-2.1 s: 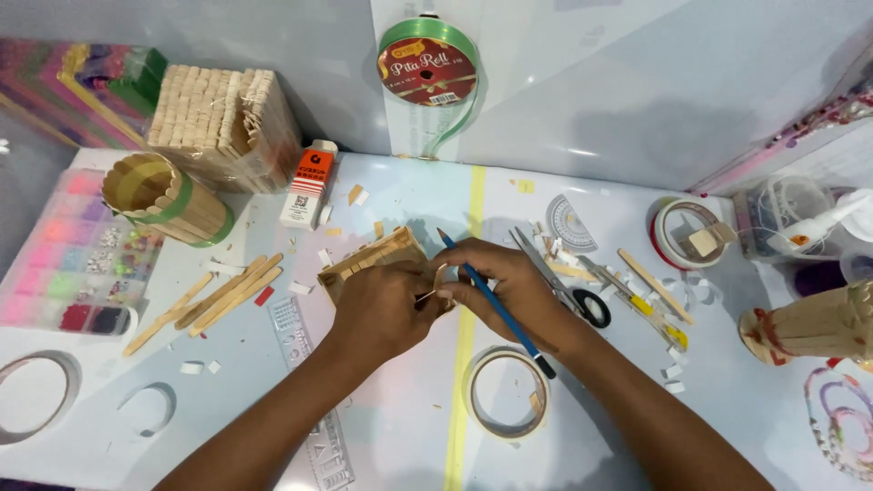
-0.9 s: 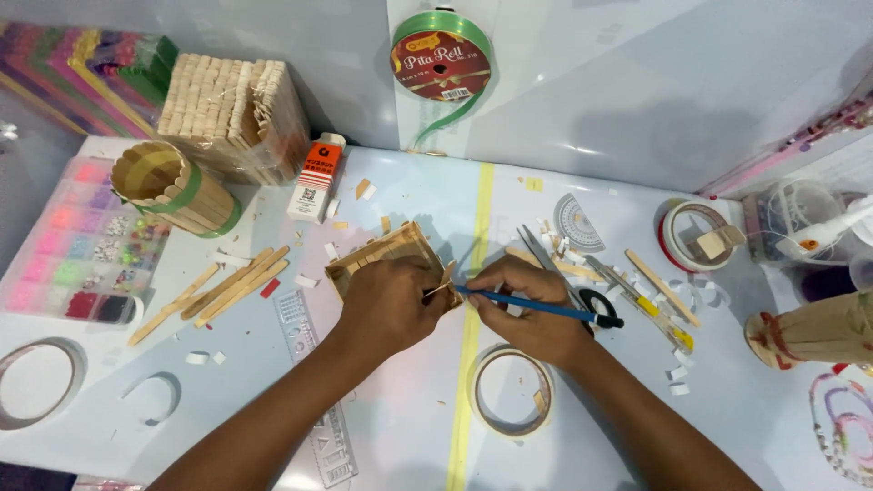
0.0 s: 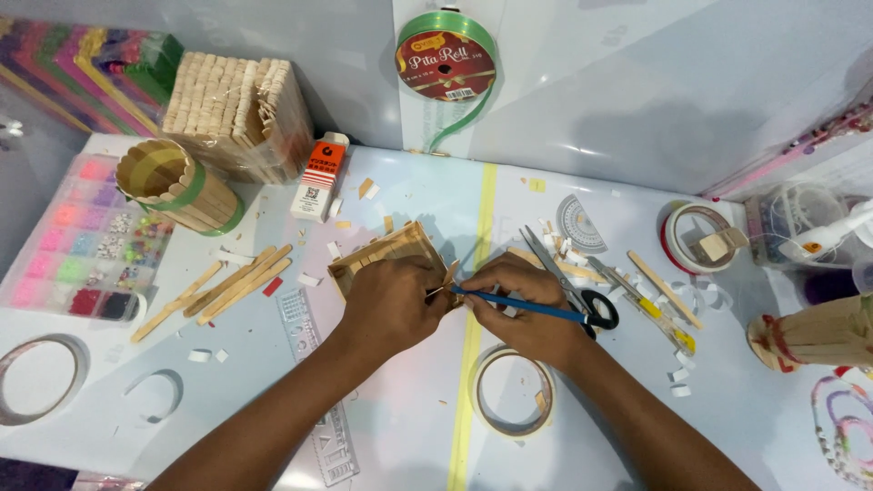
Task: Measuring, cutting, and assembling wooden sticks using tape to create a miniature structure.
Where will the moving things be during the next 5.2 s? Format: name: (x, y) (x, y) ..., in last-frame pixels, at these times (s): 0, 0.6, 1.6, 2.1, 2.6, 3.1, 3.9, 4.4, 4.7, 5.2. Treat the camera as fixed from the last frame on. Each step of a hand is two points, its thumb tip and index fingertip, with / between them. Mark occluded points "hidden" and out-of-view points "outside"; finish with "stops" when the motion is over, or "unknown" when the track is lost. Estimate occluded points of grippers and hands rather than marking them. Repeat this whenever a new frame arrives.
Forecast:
blue pencil: (529, 306) (534, 303) (535, 307) (560, 280) (499, 278) (498, 287) stops
wooden craft stick: (450, 276) (449, 275) (450, 275) (449, 275) (451, 273) (450, 259) (518, 247) (496, 243) (497, 243) (497, 231)
black-handled scissors: (569, 282) (569, 282) (569, 282) (569, 282) (569, 282) (569, 282) (569, 285) (569, 286) (564, 282) (596, 290)
left hand: (441, 288)/(428, 310) (444, 289)/(423, 310) (443, 288)/(427, 309) (441, 288)/(422, 312) (442, 294)/(428, 307) (440, 292)/(425, 305) (460, 275)/(469, 258) (457, 266)/(462, 266) (451, 272)/(460, 266) (443, 263)/(456, 253)
right hand: (468, 297)/(461, 287) (473, 291)/(468, 284) (470, 295)/(464, 288) (493, 271)/(488, 265) (495, 292)/(524, 314) (447, 256)/(457, 266) (525, 239)/(520, 244) (587, 315)/(589, 284) (574, 321)/(579, 293) (601, 329)/(581, 296)

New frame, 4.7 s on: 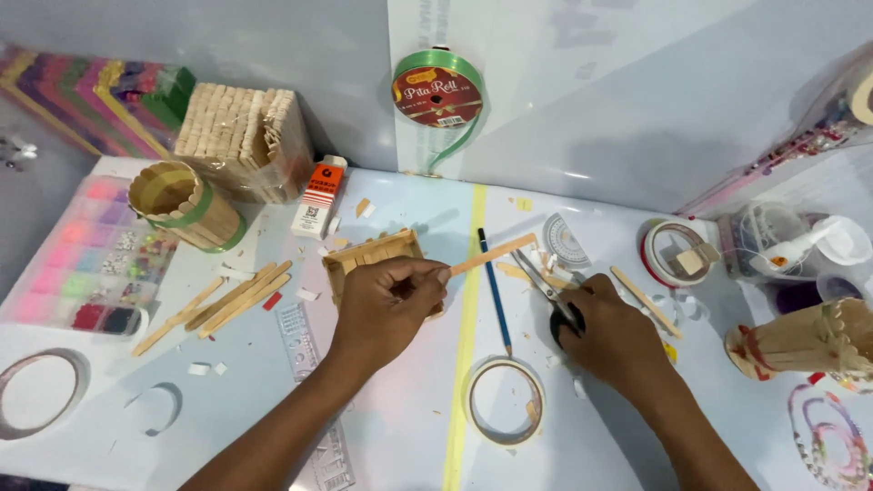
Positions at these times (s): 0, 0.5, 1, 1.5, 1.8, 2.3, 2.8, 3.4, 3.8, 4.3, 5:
wooden craft stick: (487, 256) (491, 244) (515, 264) (514, 268) (515, 267) (514, 268) (513, 268) (515, 267) (517, 268) (521, 276) (488, 199)
black-handled scissors: (551, 295) (578, 299) (495, 326) (488, 317) (486, 315) (484, 315) (483, 314) (485, 314) (486, 315) (490, 319) (539, 272)
left hand: (445, 283)/(453, 278) (437, 274)/(449, 265) (460, 292)/(467, 287) (460, 292)/(468, 289) (462, 294)/(468, 291) (461, 293)/(469, 290) (462, 292)/(468, 290) (462, 292)/(468, 292) (462, 293)/(469, 294) (468, 298)/(475, 300) (446, 286)/(459, 269)
right hand: (561, 331)/(565, 305) (584, 335)/(566, 305) (499, 376)/(492, 335) (489, 363)/(481, 325) (489, 361)/(479, 322) (487, 364)/(478, 324) (486, 361)/(476, 326) (488, 360)/(478, 330) (489, 363)/(481, 327) (490, 369)/(483, 331) (550, 301)/(551, 279)

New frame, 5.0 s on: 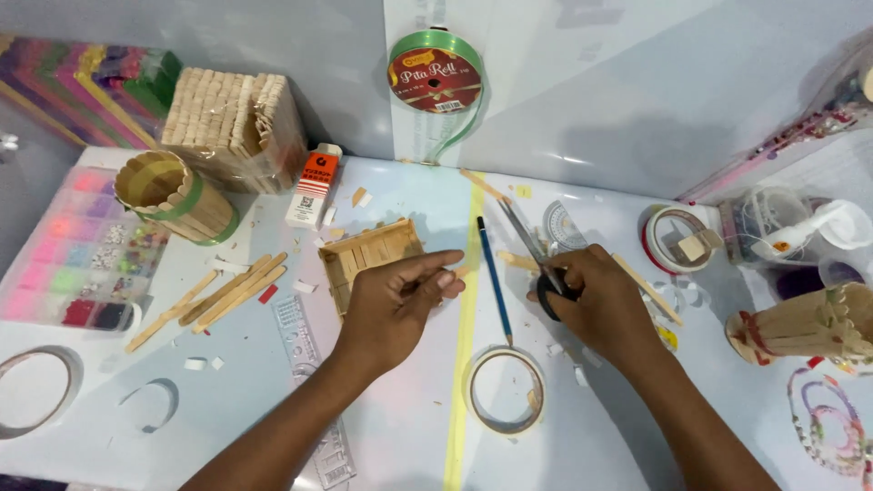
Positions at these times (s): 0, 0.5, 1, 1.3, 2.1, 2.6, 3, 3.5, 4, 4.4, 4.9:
black-handled scissors: (540, 262) (547, 256) (558, 259) stops
thin white tape roll: (505, 390) (505, 390) (505, 390) (509, 392) (503, 344) (525, 327) (521, 325) (525, 317) (522, 317) (515, 320) (507, 326)
short wooden stick piece: (462, 273) (481, 294) (504, 288) (526, 287) (532, 345) (554, 272) (545, 275) (565, 258) (555, 259) (525, 296) (508, 315)
left hand: (446, 277)/(459, 260) (460, 297)/(471, 252) (470, 310)/(477, 292) (485, 379)/(456, 376) (475, 323)/(459, 346) (490, 319)/(472, 343) (492, 332)/(491, 341) (484, 322)/(484, 329) (487, 332)/(492, 331) stops
right hand: (551, 291)/(552, 268) (546, 272)/(536, 266) (519, 297)/(506, 293) (531, 299)/(526, 300) (544, 344)/(531, 335) (555, 285)/(551, 287) (545, 288)/(547, 289) (563, 268)/(559, 274) (557, 267)/(553, 271) (536, 305)/(535, 293) (526, 321)/(512, 307)

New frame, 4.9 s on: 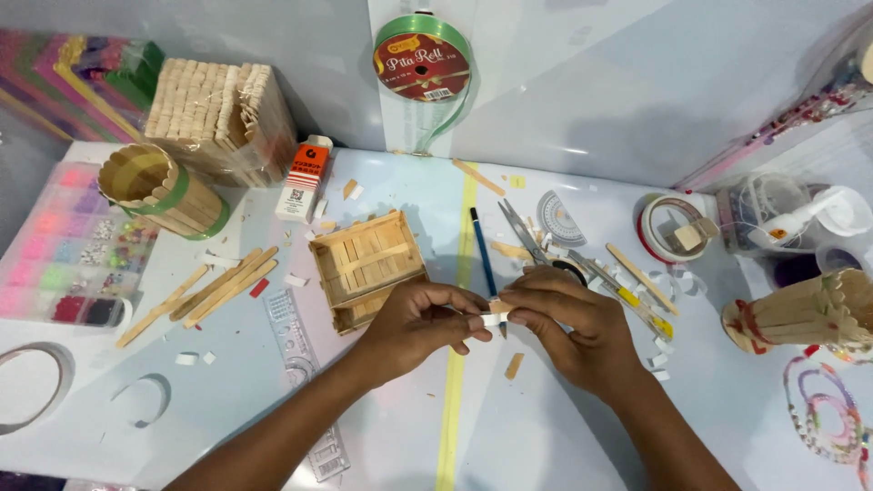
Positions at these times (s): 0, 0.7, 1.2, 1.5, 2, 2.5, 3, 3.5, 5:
thin white tape roll: (498, 316) (499, 316) (512, 310) (514, 331) (522, 376) (536, 354) (496, 338) (507, 301) (524, 332)
short wooden stick piece: (499, 306) (493, 308) (528, 278) (509, 280) (494, 307) (474, 345) (481, 354) (471, 353) (483, 323)
left hand: (477, 328)/(482, 324) (478, 323)/(485, 322) (481, 320)/(487, 322) (475, 304)/(496, 322) (490, 325)/(493, 301) (468, 340)/(478, 346) (497, 337)/(498, 340) (484, 331)/(487, 338) (475, 317)/(483, 313)
right hand: (517, 312)/(503, 297) (509, 308)/(494, 301) (546, 282)/(534, 271) (527, 280)/(513, 271) (507, 311)/(522, 306) (526, 280)/(517, 267) (492, 255)/(484, 252) (529, 300)/(517, 273) (493, 337)/(499, 312)

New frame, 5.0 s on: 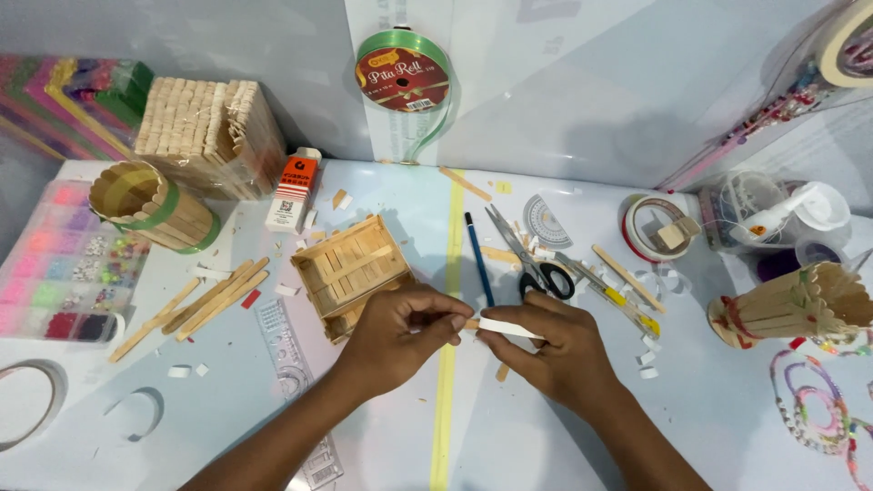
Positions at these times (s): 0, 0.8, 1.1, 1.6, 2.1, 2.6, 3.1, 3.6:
thin white tape roll: (509, 331) (513, 328) (502, 324) (490, 320) (491, 320) (522, 313) (496, 333) (506, 330)
short wooden stick piece: (471, 325) (459, 304) (455, 334) (449, 356) (449, 355) (458, 318) (464, 306) (468, 314)
left hand: (463, 319)/(471, 315) (457, 307)/(463, 290) (457, 308)/(473, 300) (469, 319)/(472, 327) (466, 318)/(469, 324) (453, 306)/(467, 285) (461, 306)/(466, 287) (467, 320)/(475, 301)
right hand: (481, 338)/(486, 313) (495, 328)/(491, 310) (490, 327)/(493, 306) (484, 323)/(488, 305) (486, 325)/(491, 307) (506, 316)/(506, 296) (475, 341)/(472, 315) (484, 336)/(482, 305)

